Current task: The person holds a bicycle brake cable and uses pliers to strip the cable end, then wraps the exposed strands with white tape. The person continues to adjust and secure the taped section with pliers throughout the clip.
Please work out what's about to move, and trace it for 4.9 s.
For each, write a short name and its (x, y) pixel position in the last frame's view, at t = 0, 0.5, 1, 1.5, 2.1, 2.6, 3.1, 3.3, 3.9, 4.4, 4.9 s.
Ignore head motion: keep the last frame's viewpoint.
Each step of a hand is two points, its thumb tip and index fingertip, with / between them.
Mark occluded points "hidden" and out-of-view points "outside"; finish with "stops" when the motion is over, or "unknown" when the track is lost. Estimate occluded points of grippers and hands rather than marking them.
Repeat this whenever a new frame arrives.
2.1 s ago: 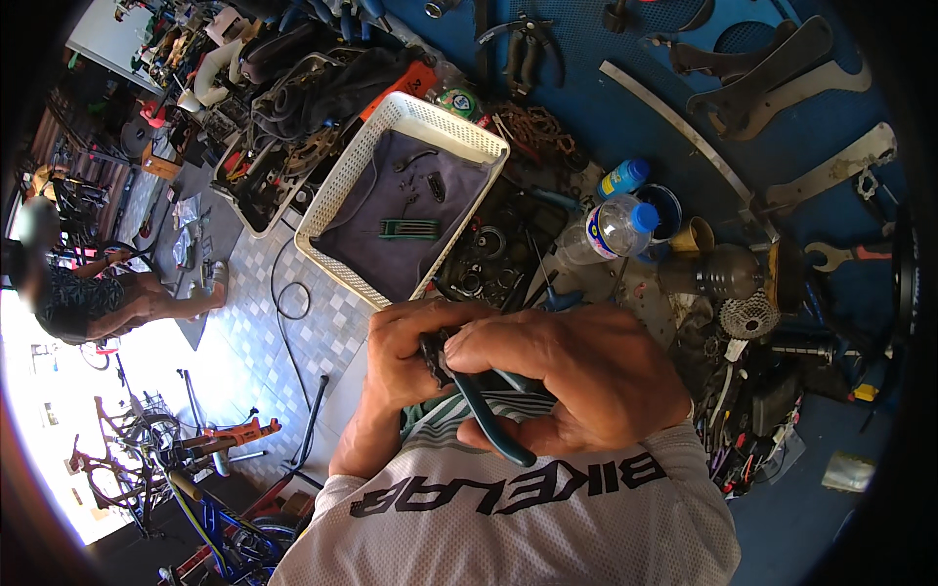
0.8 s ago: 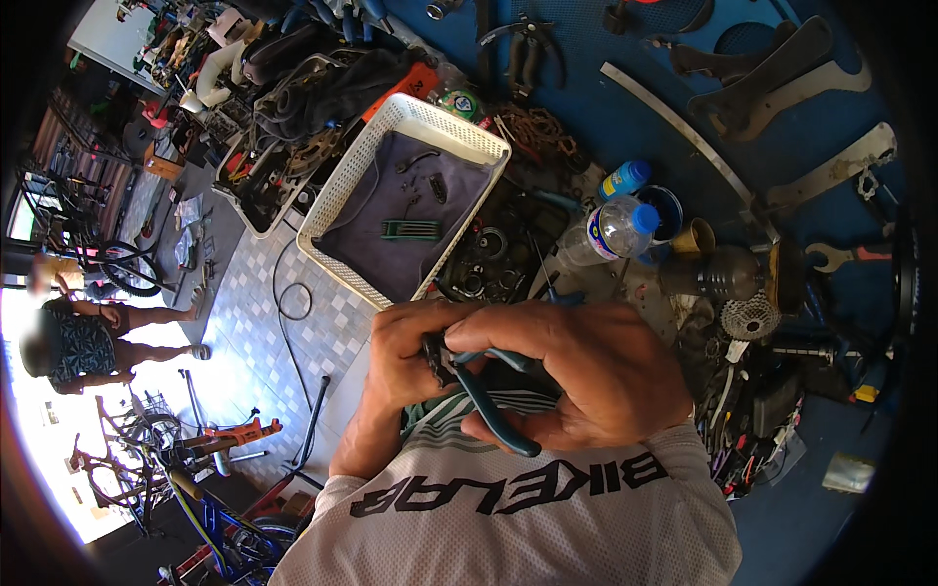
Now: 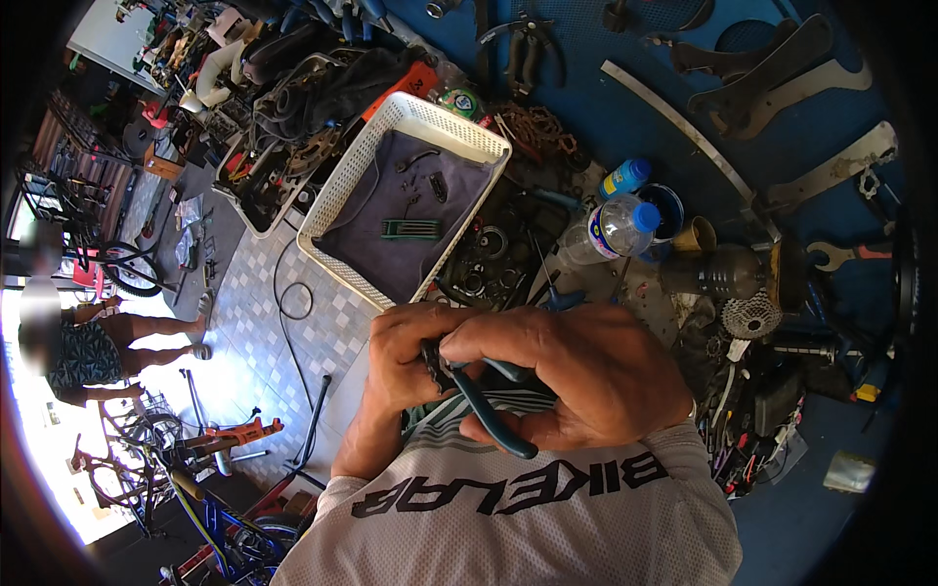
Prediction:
teal-handled pliers: (478, 387) (481, 389) (480, 401) (483, 405) (487, 408) (482, 403) (481, 388) (479, 384) (481, 398) (486, 401) (500, 401)
right hand: (472, 438)/(448, 340) (473, 437)/(455, 347) (482, 430)/(450, 357) (475, 427)/(458, 363) (468, 435)/(453, 370) (481, 425)/(461, 361) (472, 422)/(452, 340) (472, 423)/(452, 335) (469, 426)/(451, 363) (469, 425)/(459, 364) (487, 429)/(490, 361)

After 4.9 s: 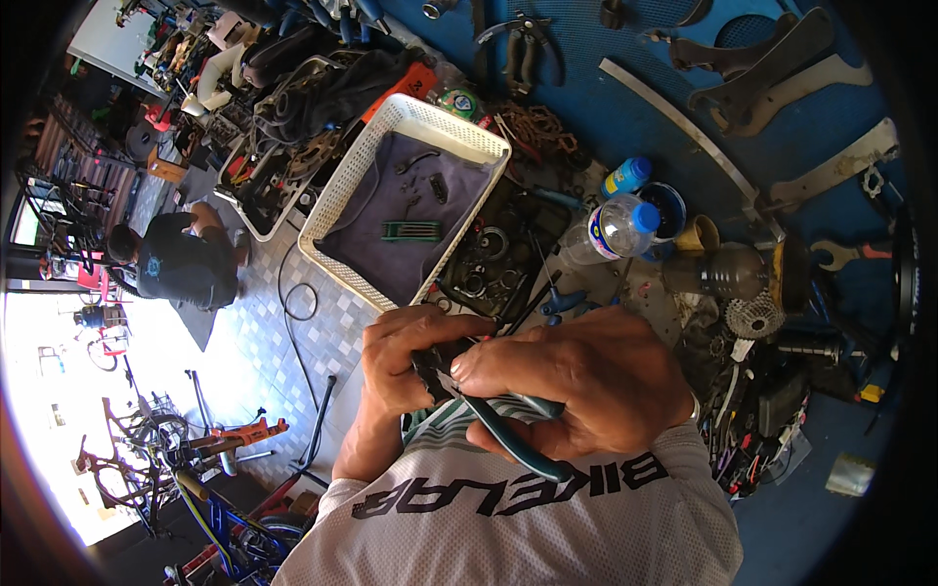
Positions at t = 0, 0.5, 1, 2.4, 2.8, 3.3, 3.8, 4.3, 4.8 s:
teal-handled pliers: (492, 406) (492, 405) (488, 391) hidden (635, 308) (572, 424) (507, 440) (475, 442) (479, 438)
small dark metal bicycle part: (432, 372) (437, 378) (435, 364) (406, 305) (375, 295) (340, 336) (352, 344) stops
blue T-handle hex key: (554, 321) hidden hidden (561, 321) (566, 225) (498, 292) (443, 348) (414, 360) (438, 359)
left hand: (485, 368)/(475, 324) (478, 376)/(477, 327) (477, 362)/(473, 319) (439, 295)/(436, 281) (412, 276)/(405, 262) (390, 310)/(374, 290) (402, 318)/(386, 295) (402, 321)/(385, 290) (400, 305)/(381, 283)
right hand: (480, 433)/(481, 367) (481, 420)/(462, 363) (497, 409)/(467, 346) (552, 348)/(566, 307) (553, 258)/(577, 176) (427, 357)/(467, 183) (395, 410)/(381, 306) (388, 430)/(362, 321) (396, 440)/(376, 333)

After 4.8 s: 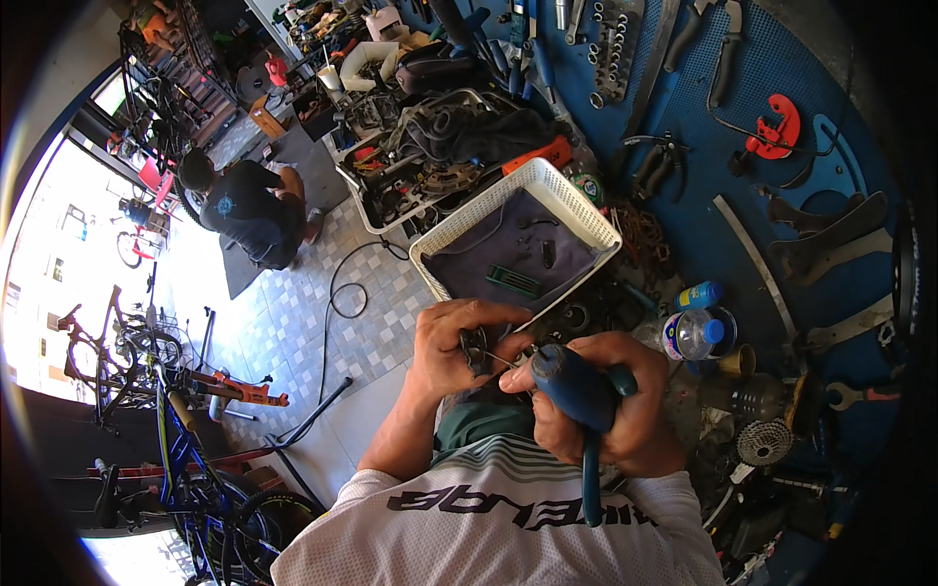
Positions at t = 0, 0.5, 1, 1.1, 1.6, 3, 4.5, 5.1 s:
teal-handled pliers: (594, 447) (596, 444) (597, 444) (597, 444) (665, 418) (642, 316) (609, 301) (623, 340)
small dark metal bicycle part: (475, 352) (476, 353) (473, 357) (473, 357) (457, 361) (490, 368) (525, 359) (517, 375)
blue T-handle hex key: (569, 385) (568, 379) (563, 377) (562, 375) (639, 363) (589, 410) stops
left hand: (528, 338)/(522, 314) (524, 339)/(517, 317) (529, 351)/(519, 319) (530, 351)/(518, 319) (517, 349)/(509, 330) (542, 372)/(542, 353) (574, 346)/(564, 311) (568, 364)/(571, 329)
right hand: (522, 438)/(537, 350) (524, 414)/(547, 340) (522, 413)/(542, 332) (526, 412)/(543, 332) (627, 382)/(641, 331) (679, 324)/(629, 266) (663, 341)/(634, 225) (670, 410)/(678, 239)

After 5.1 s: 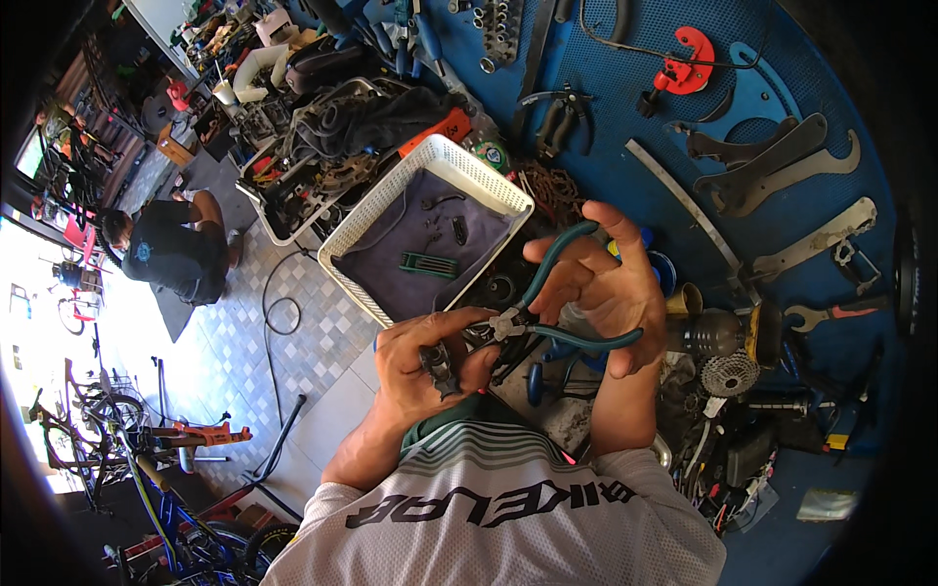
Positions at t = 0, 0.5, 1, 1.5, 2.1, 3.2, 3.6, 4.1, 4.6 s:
teal-handled pliers: (542, 311) (547, 296) (545, 304) (493, 367) (471, 376) (460, 387) stops
left hand: (492, 345)/(485, 309) (488, 336)/(472, 310) (482, 339)/(473, 317) (481, 373)/(473, 325) (482, 359)/(478, 322) (480, 361)/(475, 323) (481, 365)/(478, 327) (484, 358)/(480, 323) (484, 343)/(478, 320)
right hand: (612, 377)/(587, 191) (615, 325)/(594, 207) (611, 343)/(585, 217) (522, 457)/(515, 307) (481, 463)/(468, 329) (476, 468)/(470, 348) (480, 470)/(472, 355) (471, 454)/(465, 349) (463, 459)/(470, 360)

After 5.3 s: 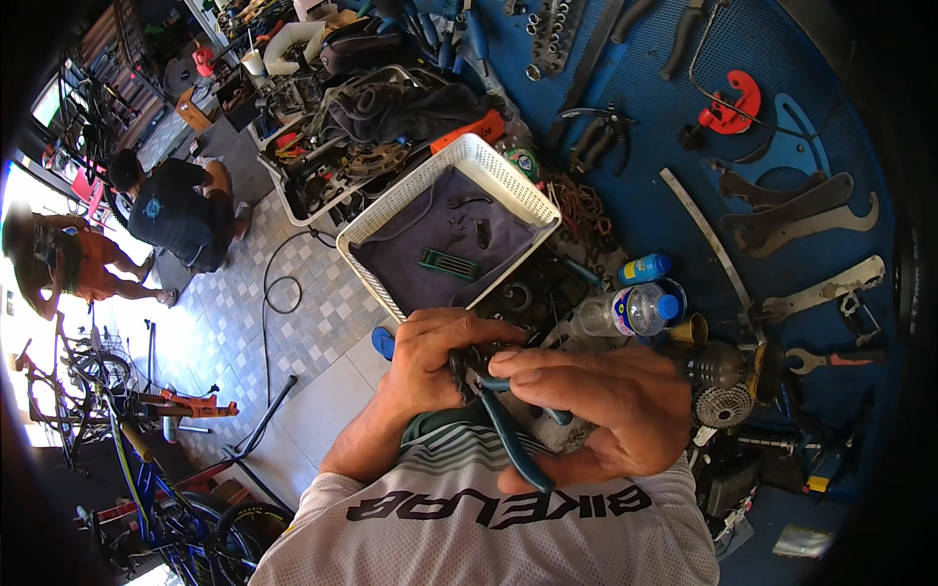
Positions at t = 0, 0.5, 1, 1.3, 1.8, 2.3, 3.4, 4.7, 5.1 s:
left hand: (509, 368)/(509, 335) (514, 359)/(511, 335) (510, 366)/(506, 332) (507, 370)/(506, 332) (503, 363)/(500, 326) (503, 368)/(503, 330) (504, 366)/(502, 334) (498, 371)/(491, 328) (501, 370)/(492, 328)
right hand: (500, 484)/(531, 378) (500, 482)/(528, 379) (497, 478)/(521, 366) (501, 472)/(519, 359) (502, 469)/(515, 348) (493, 462)/(512, 355) (489, 467)/(504, 365) (486, 457)/(497, 343) (485, 455)/(495, 344)

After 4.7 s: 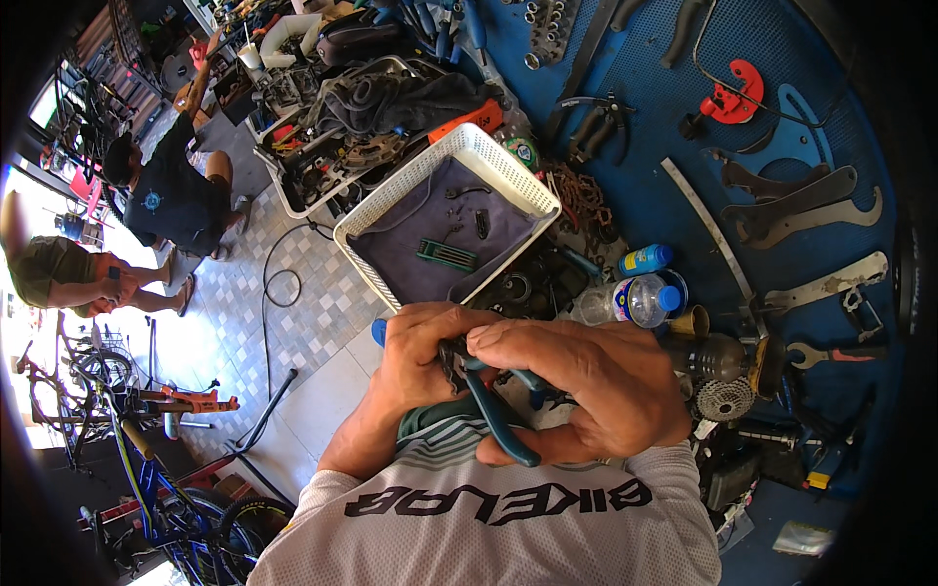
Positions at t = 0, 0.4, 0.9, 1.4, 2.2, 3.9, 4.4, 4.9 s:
teal-handled pliers: (487, 384) (485, 382) (486, 387) (490, 387) (488, 382) (499, 386) (510, 386) (516, 402)
right hand: (484, 453)/(493, 336) (482, 450)/(492, 337) (488, 445)/(486, 347) (482, 454)/(495, 345) (481, 449)/(489, 342) (487, 458)/(492, 320) (483, 519)/(505, 334) (476, 509)/(527, 376)

